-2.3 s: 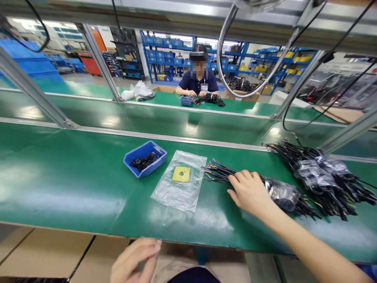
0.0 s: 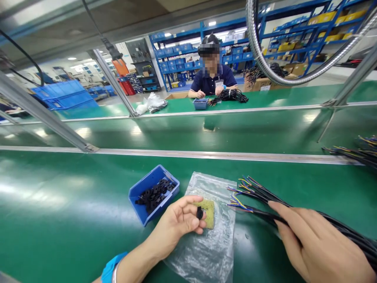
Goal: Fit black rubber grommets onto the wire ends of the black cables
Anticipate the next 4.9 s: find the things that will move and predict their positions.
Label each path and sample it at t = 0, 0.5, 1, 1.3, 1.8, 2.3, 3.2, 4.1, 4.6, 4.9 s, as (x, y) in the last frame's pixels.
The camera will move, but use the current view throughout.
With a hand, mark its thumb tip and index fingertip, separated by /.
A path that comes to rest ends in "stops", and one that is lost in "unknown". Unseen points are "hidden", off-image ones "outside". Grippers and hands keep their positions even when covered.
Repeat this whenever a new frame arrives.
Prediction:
black rubber grommet: (200, 212) (208, 214) (216, 215) (238, 239) (234, 242) (234, 247) (237, 248) (258, 270) (265, 274) outside
black cable with colored wire ends: (260, 214) (267, 226) (279, 247) (291, 268) (279, 269) (275, 271) (269, 256) (269, 275) (272, 279) outside
left hand: (201, 221)/(202, 203) (203, 221)/(207, 220) (215, 219)/(213, 225) (236, 238)/(231, 228) (236, 254)/(232, 232) (235, 257)/(228, 235) (248, 272)/(233, 237) (257, 281)/(257, 250) outside/(253, 256) outside/(275, 271)

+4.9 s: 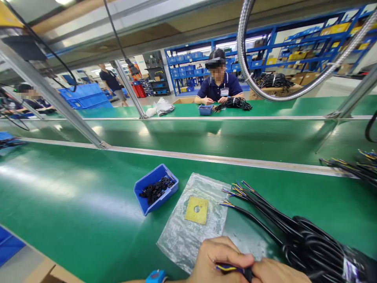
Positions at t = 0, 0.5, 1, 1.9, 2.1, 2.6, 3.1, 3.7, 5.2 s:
black rubber grommet: (248, 274) (250, 252) (253, 259) (258, 277) (256, 268) (258, 265) outside outside outside
black cable with colored wire ends: (252, 275) (254, 257) (252, 261) (251, 273) (250, 261) (262, 267) outside outside outside
black cable with colored wire ends: (241, 210) (241, 210) (241, 210) (241, 210) (241, 210) (241, 210) (241, 210) (241, 210) (242, 256)
left hand: outside/(252, 261) (247, 259)/(247, 243) outside/(255, 255) outside/(262, 267) outside/(248, 245) (258, 280)/(249, 253) outside outside/(267, 265) (162, 184)/(166, 182)

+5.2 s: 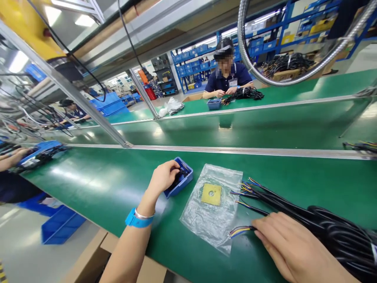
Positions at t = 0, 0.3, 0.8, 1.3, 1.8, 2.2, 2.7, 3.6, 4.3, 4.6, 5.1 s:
black rubber grommet: (180, 170) (209, 192) (229, 199) (244, 217) (245, 220) (248, 221) (247, 223) (253, 217) (260, 236) (255, 222) (261, 229)
black cable with colored wire ends: (253, 228) (254, 230) (261, 230) (271, 228) (272, 234) (273, 235) (270, 234) (261, 221) (257, 236) (262, 223) (260, 228)
left hand: (179, 172)/(182, 170) (204, 191)/(209, 189) (227, 198)/(233, 185) (245, 226)/(245, 209) (247, 230)/(247, 212) (251, 234)/(247, 212) (251, 237)/(251, 219) (254, 223)/(253, 209) (274, 252)/(265, 229) (257, 223)/(258, 217) (266, 239)/(262, 224)
right hand: (265, 236)/(253, 231) (264, 235)/(253, 232) (265, 232)/(254, 226) (265, 223)/(254, 217) (262, 225)/(254, 224) (264, 231)/(259, 226) (266, 232)/(256, 225) (271, 228)/(264, 221) (268, 234)/(269, 250) (267, 227)/(264, 234) (274, 230)/(273, 245)

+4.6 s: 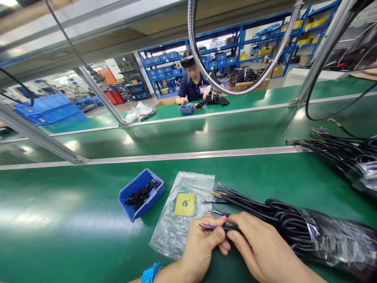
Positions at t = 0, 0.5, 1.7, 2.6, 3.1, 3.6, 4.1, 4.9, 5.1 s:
black rubber grommet: (225, 228) (231, 234) (234, 235) (241, 279) (229, 252) stops
black rubber grommet: hidden hidden hidden hidden hidden hidden hidden (152, 189) (184, 200)
black cable with colored wire ends: (231, 228) (230, 234) (230, 235) (246, 269) (228, 253) stops
black cable with colored wire ends: (227, 215) (227, 215) (227, 215) (225, 215) (227, 228) (227, 231) (229, 240) stops
left hand: (226, 230)/(227, 222) (235, 245)/(231, 229) (242, 251)/(236, 221) outside/(238, 259) (216, 233)/(221, 220) (159, 192)/(163, 189) (147, 193)/(150, 188) (148, 187)/(154, 189) (180, 204)/(182, 203)
right hand: (235, 231)/(233, 239) (241, 232)/(241, 248) (238, 229)/(248, 249) (246, 235)/(234, 235) (230, 229)/(234, 237) (238, 232)/(231, 235) (235, 239)/(228, 237) (234, 240)/(226, 237) (233, 239)/(230, 242)

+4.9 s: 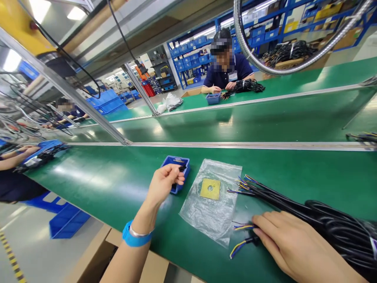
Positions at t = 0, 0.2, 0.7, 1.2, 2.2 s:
black rubber grommet: (181, 169) (209, 184) (229, 194) (249, 209) (258, 212)
black cable with colored wire ends: (256, 226) (256, 225) (260, 221) (270, 215) (267, 216)
left hand: (179, 167)/(182, 170) (206, 186)/(208, 186) (225, 193)/(224, 196) (250, 209)/(247, 207) (259, 219)/(248, 201)
right hand: (262, 227)/(252, 224) (260, 227)/(255, 229) (265, 224)/(251, 218) (267, 215)/(256, 209) (281, 221)/(270, 225)

